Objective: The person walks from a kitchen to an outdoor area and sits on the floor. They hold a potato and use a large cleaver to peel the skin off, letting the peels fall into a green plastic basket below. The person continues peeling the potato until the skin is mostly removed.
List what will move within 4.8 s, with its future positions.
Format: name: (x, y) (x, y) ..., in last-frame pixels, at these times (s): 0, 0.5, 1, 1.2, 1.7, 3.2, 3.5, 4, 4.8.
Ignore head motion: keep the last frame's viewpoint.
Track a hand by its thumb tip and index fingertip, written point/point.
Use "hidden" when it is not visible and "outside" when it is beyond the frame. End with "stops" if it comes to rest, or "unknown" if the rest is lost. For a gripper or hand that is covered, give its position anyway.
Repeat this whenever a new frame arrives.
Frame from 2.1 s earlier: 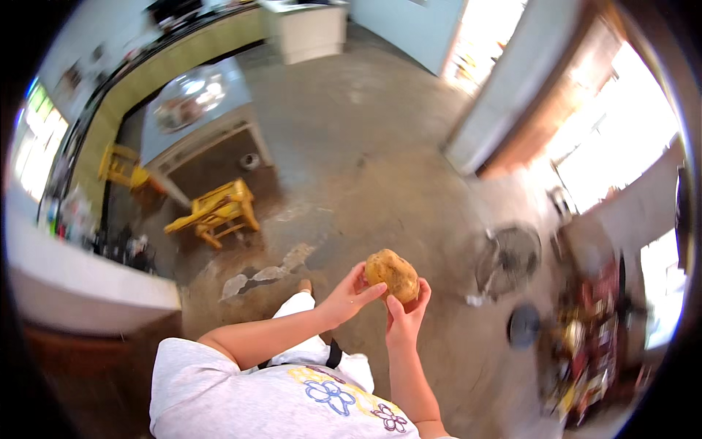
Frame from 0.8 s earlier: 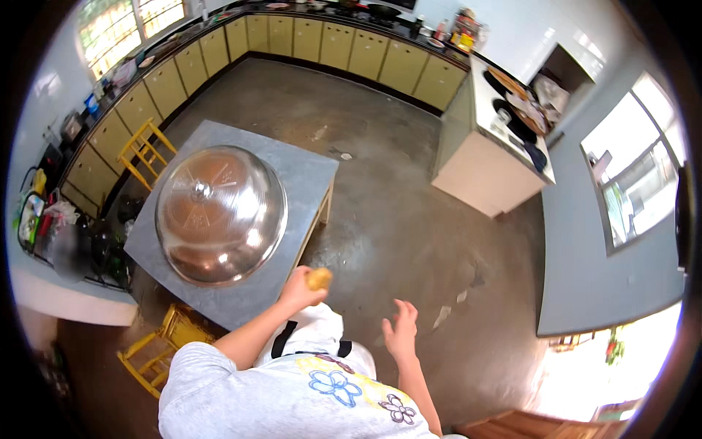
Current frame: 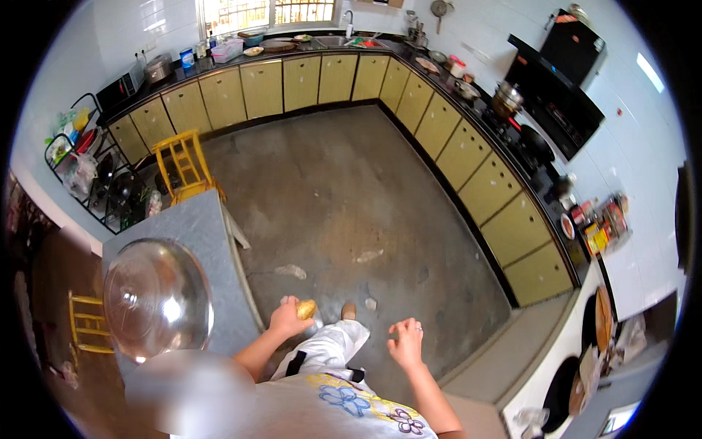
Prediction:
brown potato: (306, 309) (379, 181) (317, 126) (303, 102) (289, 67) (346, 146) (400, 206) (414, 380) outside
large steel cleaver: hidden (281, 40) (281, 40) (281, 40) (281, 40) (286, 145) (330, 231) (316, 401) outside
left hand: (313, 322)/(296, 304) (382, 190)/(369, 178) (325, 127)/(309, 130) (310, 102)/(296, 105) (293, 65)/(283, 69) (343, 138)/(352, 152) (390, 199)/(407, 208) (408, 372)/(424, 378) outside
right hand: (397, 336)/(397, 331) (439, 214)/(448, 222) (359, 104)/(360, 104) (337, 90)/(338, 93) (297, 54)/(297, 55) (281, 132)/(279, 140) (299, 212)/(302, 225) (296, 366)/(292, 377) outside

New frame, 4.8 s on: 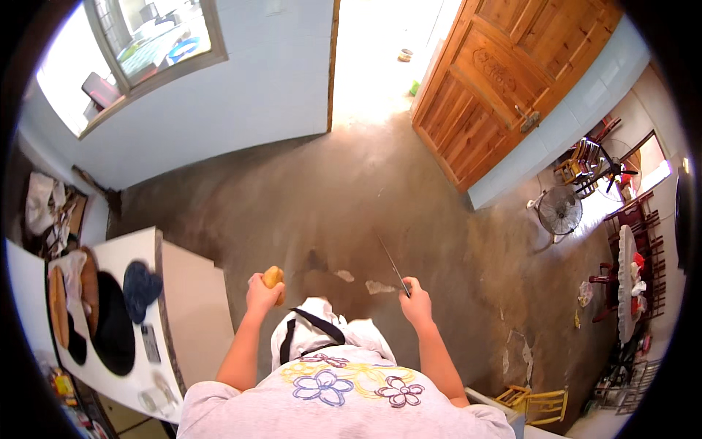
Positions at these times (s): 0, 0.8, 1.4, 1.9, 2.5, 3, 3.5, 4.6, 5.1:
brown potato: (273, 281) (343, 91) (388, 46) (413, 41) (417, 55) (416, 68) stops
large steel cleaver: (392, 261) (396, 75) (413, 50) (424, 33) (416, 38) (411, 54) (411, 56) (412, 61) (411, 55)
left hand: (283, 288)/(266, 280) (347, 90)/(337, 90) (390, 43)/(386, 45) (414, 38)/(414, 44) (416, 52)/(419, 58) (415, 65)/(418, 71) stops
right hand: (404, 294)/(407, 284) (409, 95)/(409, 92) (415, 61)/(417, 61) (422, 44)/(426, 42) (415, 53)/(420, 50) (413, 69)/(416, 65) stops

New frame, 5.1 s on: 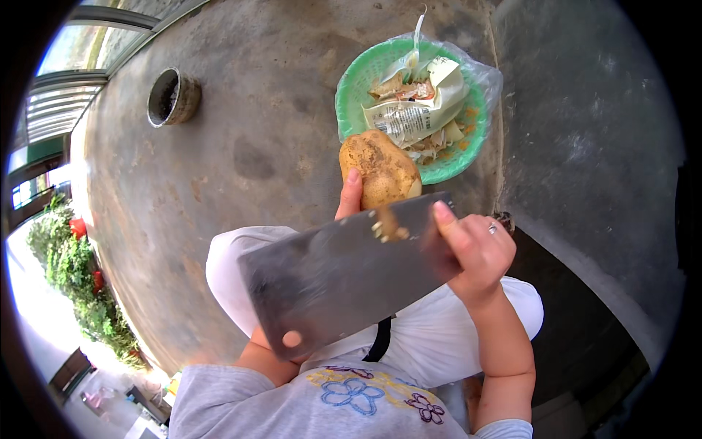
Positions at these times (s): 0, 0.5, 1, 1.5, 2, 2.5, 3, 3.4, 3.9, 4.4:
brown potato: (381, 172) (383, 180) (374, 180) (378, 187) (360, 143) (368, 176) (361, 169) (352, 160) (346, 188) hidden
large steel cleaver: (346, 274) (339, 288) (345, 283) (359, 282) (375, 209) (321, 281) (332, 254) (350, 231) (399, 155) (322, 282)
left hand: (334, 171)/(392, 161) (328, 168)/(380, 152) (323, 174)/(370, 148) (327, 174)/(376, 151) (321, 194)/(360, 172) (339, 200)/(373, 177) (352, 206)/(380, 182) (336, 209)/(363, 182) (314, 206)/(331, 161) unknown
right hand: (448, 220)/(441, 199) (423, 242)/(410, 224) (437, 226)/(424, 212) (451, 223)/(436, 211) (453, 217)/(453, 187) (424, 238)/(415, 212) (430, 228)/(427, 201) (433, 222)/(434, 191) (459, 212)/(461, 180) (429, 242)/(424, 215)

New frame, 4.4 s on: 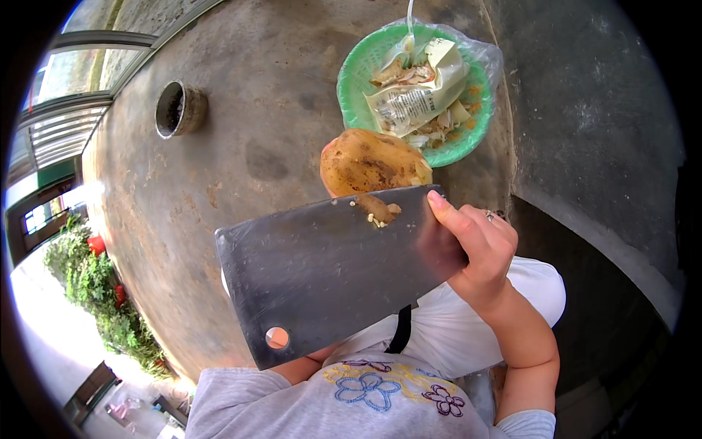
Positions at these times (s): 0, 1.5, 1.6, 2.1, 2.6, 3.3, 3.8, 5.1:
brown potato: hidden hidden hidden (314, 181) (349, 176) (407, 156) (382, 139) (405, 160)
large steel cleaver: (335, 272) (348, 246) (355, 240) (388, 183) (427, 102) (354, 245) (391, 203) (387, 230)
right hand: (443, 224)/(433, 195) (442, 218)/(442, 182) (445, 216)/(446, 178) (460, 195)/(458, 168) (476, 187)/(475, 160) (441, 218)/(427, 192) (459, 191)/(448, 163) (465, 201)/(452, 179)

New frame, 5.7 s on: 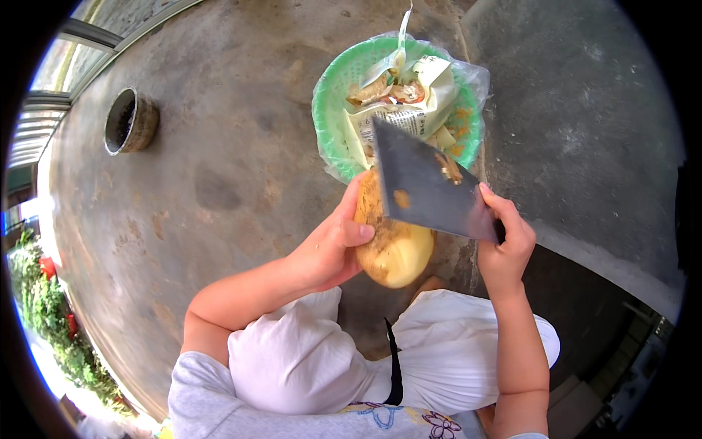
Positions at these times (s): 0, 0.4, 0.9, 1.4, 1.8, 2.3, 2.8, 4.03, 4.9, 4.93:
brown potato: (393, 233) (390, 191) (386, 186) (392, 185) (397, 194) (391, 186) (378, 157) (391, 183) stops
large steel cleaver: (430, 187) (341, 292) (358, 277) (357, 292) (348, 290) (366, 261) (368, 213) (335, 294) (351, 277) (352, 274)
left hand: (369, 229)/(389, 169) (361, 205)/(378, 164) (369, 196)/(383, 157) (379, 202)/(391, 155) (384, 211)/(387, 163) (371, 211)/(393, 174) (363, 194)/(387, 180) (387, 198)/(378, 152) (374, 200)/(394, 170) (376, 198)/(394, 169)
right hand: (479, 214)/(479, 188) (438, 249)/(434, 223) (452, 236)/(446, 206) (455, 233)/(453, 208) (440, 245)/(437, 218) (453, 225)/(451, 199) (452, 227)/(451, 190) (425, 254)/(421, 232) (445, 235)/(447, 207) (447, 234)/(448, 205)

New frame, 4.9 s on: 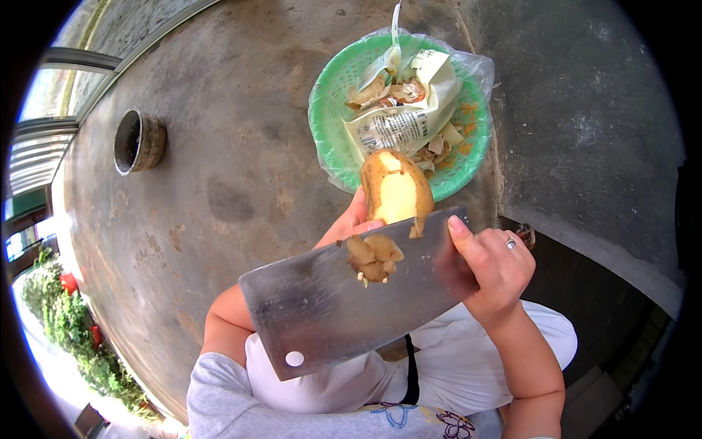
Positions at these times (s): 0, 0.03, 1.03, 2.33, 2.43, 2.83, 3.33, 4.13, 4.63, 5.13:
brown potato: (396, 191) (396, 190) (376, 258) (406, 218) (404, 213) (393, 243) (401, 198) (404, 203) (397, 184) (393, 229)
large steel cleaver: (356, 291) (357, 288) (397, 201) (359, 310) (371, 294) (420, 180) (347, 294) (366, 287) (386, 249) (439, 139)
left hand: (376, 212)/(400, 175) (379, 210)/(400, 174) (359, 238)/(395, 178) (398, 284)/(411, 180) (401, 275)/(411, 181) (387, 269)/(418, 215) (414, 226)/(389, 159) (409, 252)/(394, 174) (383, 209)/(382, 180) (390, 286)/(391, 173)
right hand: (454, 243)/(452, 217) (456, 241)/(453, 214) (475, 220)/(472, 188) (453, 251)/(444, 235) (460, 241)/(453, 223) (486, 208)/(487, 178) (439, 253)/(433, 232) (463, 238)/(455, 220) (467, 223)/(464, 196) (479, 213)/(473, 189)

